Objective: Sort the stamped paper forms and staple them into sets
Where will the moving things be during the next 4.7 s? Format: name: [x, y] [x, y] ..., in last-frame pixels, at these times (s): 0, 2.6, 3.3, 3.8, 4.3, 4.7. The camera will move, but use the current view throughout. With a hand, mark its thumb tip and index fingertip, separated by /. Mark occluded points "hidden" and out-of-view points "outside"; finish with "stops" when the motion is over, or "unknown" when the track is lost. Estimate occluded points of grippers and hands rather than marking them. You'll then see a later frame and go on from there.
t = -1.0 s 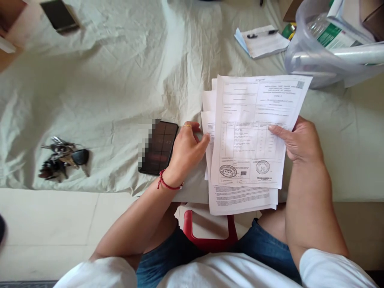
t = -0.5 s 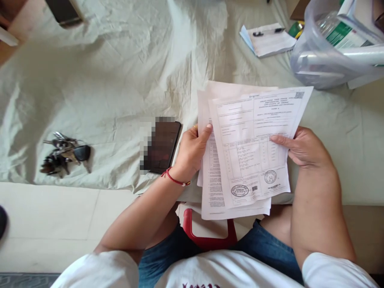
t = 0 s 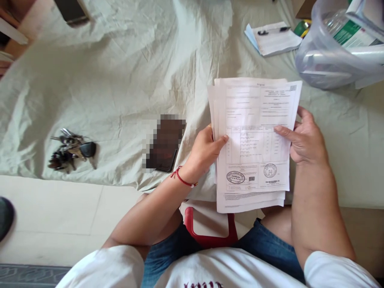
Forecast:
stack of stamped paper forms: [252, 142] [295, 118] [265, 187] [272, 194] [266, 191] [262, 188]
left hand: [235, 132]/[228, 128] [266, 140]/[257, 145] [234, 137]/[237, 151] [232, 147]/[234, 155] [225, 147]/[226, 143] [227, 140]/[224, 146]
right hand: [272, 127]/[289, 108] [311, 140]/[302, 127] [288, 149]/[277, 155] [287, 150]/[283, 157] [276, 146]/[275, 151] [272, 145]/[272, 151]

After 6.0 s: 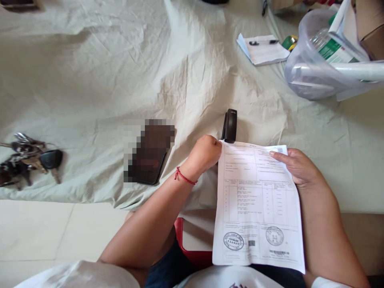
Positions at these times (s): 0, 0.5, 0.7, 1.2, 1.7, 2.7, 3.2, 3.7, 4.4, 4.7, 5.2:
stack of stamped paper forms: [258, 202] [252, 197] [250, 198] [248, 200] [247, 201] [241, 213] [260, 169] [262, 144] [255, 134] [257, 136] [253, 147]
left hand: [218, 146]/[212, 152] [219, 148]/[214, 154] [219, 147]/[215, 154] [219, 147]/[216, 155] [220, 149]/[216, 156] [237, 163]/[228, 169] [223, 134]/[222, 140] [236, 135]/[235, 141] [218, 126]/[221, 133] [225, 134]/[223, 131] [236, 139]/[226, 134]
right hand: [264, 154]/[266, 158] [271, 146]/[272, 146] [278, 137]/[273, 121] [244, 148]/[223, 129] [241, 151]/[223, 132] [280, 159]/[267, 160] [297, 140]/[285, 135] [282, 133]/[283, 128] [268, 134]/[276, 125] [279, 131]/[286, 126] [271, 137]/[273, 131]

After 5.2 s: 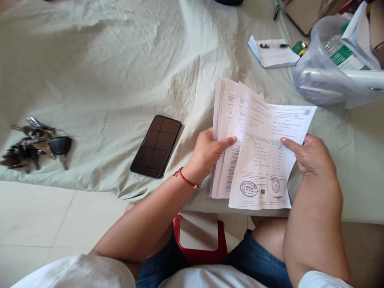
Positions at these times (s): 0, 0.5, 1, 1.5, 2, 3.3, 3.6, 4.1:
stack of stamped paper forms: [259, 148] [260, 150] [267, 144] [257, 155] [269, 148] [261, 152] stops
left hand: [245, 137]/[234, 133] [227, 126]/[227, 133] [232, 122]/[228, 128] [231, 124]/[228, 133] [228, 125]/[226, 134] [229, 126]/[229, 135] [228, 127]/[229, 135] [235, 128]/[232, 133]
right hand: [278, 139]/[279, 133] [278, 139]/[283, 132] [290, 137]/[305, 122] [269, 141]/[276, 134] [295, 136]/[305, 125] [279, 141]/[285, 134] [274, 138]/[278, 133] [276, 136]/[283, 131]

